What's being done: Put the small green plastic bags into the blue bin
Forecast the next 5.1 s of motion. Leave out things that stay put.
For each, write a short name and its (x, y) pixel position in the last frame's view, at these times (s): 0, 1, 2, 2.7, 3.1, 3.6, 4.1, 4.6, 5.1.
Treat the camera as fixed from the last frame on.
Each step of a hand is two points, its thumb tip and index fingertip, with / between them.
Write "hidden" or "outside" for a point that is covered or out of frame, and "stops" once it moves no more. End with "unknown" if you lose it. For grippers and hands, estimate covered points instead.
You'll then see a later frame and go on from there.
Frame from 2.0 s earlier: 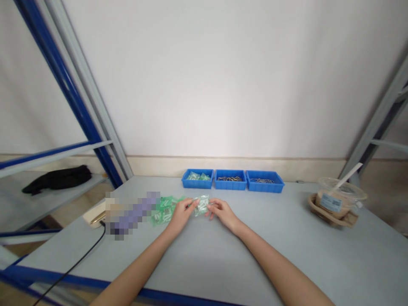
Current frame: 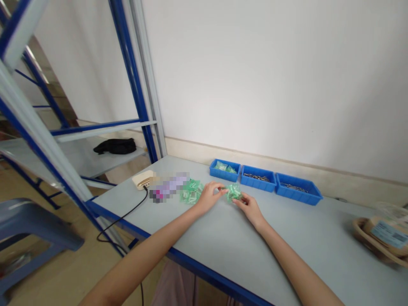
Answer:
small green plastic bag: (233, 192) (237, 198) (233, 187) (233, 169) stops
left hand: (228, 190)/(226, 192) (229, 203)/(235, 192) (228, 183)/(227, 184) (216, 168)/(217, 163) (165, 196)/(167, 187) (170, 197)/(171, 189) (168, 194)/(169, 188) (211, 196)/(213, 189) (219, 204)/(215, 190)
right hand: (233, 200)/(232, 198) (242, 196)/(239, 195) (233, 196)/(228, 200) (229, 204)/(225, 205) (229, 205)/(225, 207) (229, 205)/(225, 208) (229, 206)/(225, 208) (228, 206)/(225, 208) (231, 205)/(229, 198)

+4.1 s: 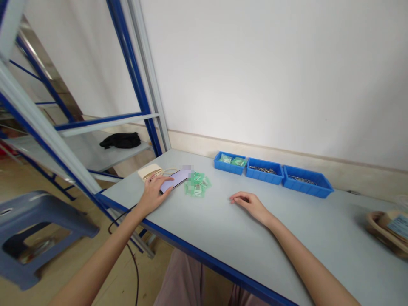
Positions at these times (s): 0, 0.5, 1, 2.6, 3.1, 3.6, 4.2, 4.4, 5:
small green plastic bag: hidden hidden (221, 193) (221, 153) (227, 157) (227, 157) hidden hidden hidden
small green plastic bag: hidden hidden hidden (233, 202) (241, 187) (239, 191) (239, 159) stops
left hand: (172, 187)/(173, 181) (215, 189)/(217, 182) (223, 197)/(220, 182) (223, 153)/(220, 155) (234, 168)/(232, 172) (232, 184)/(239, 185) (236, 156)/(234, 166) (237, 156)/(232, 162) (233, 166)/(229, 164)
right hand: (234, 199)/(230, 201) (233, 199)/(230, 201) (235, 198)/(233, 190) (230, 204)/(230, 196) (245, 185)/(244, 181) (246, 190)/(248, 194) (243, 185)/(238, 186) (241, 188)/(236, 190) (225, 207)/(224, 195)

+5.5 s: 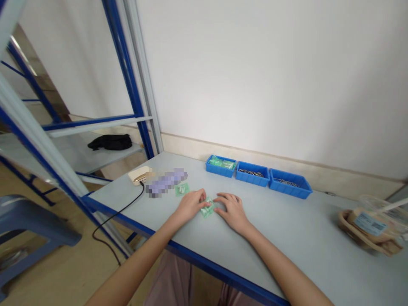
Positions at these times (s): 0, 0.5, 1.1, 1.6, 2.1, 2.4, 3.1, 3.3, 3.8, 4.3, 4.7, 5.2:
small green plastic bag: (207, 207) (223, 189) (221, 192) (216, 159) (216, 160) (216, 160) (216, 160) (216, 160) (216, 160) hidden hidden hidden
small green plastic bag: (182, 190) (182, 190) (182, 190) (183, 190) (185, 190) (186, 190) (217, 194) (221, 194) (222, 189) (225, 163) stops
left hand: (211, 204)/(206, 201) (221, 191)/(220, 188) (218, 189)/(217, 189) (215, 156)/(213, 157) (208, 156)/(204, 152) (189, 186)/(189, 183) (217, 202)/(220, 183) (220, 199)/(219, 184) (218, 188)/(218, 189) (222, 160)/(221, 161) (210, 162)/(208, 157) (161, 197)/(148, 182)
right hand: (215, 208)/(214, 201) (228, 191)/(226, 190) (225, 192)/(223, 191) (221, 198)/(217, 199) (220, 202)/(217, 203) (220, 203)/(217, 205) (224, 197)/(222, 192) (225, 194)/(224, 195) (226, 191)/(224, 198) (223, 196)/(219, 205) (223, 198)/(219, 206) (218, 199)/(214, 202)

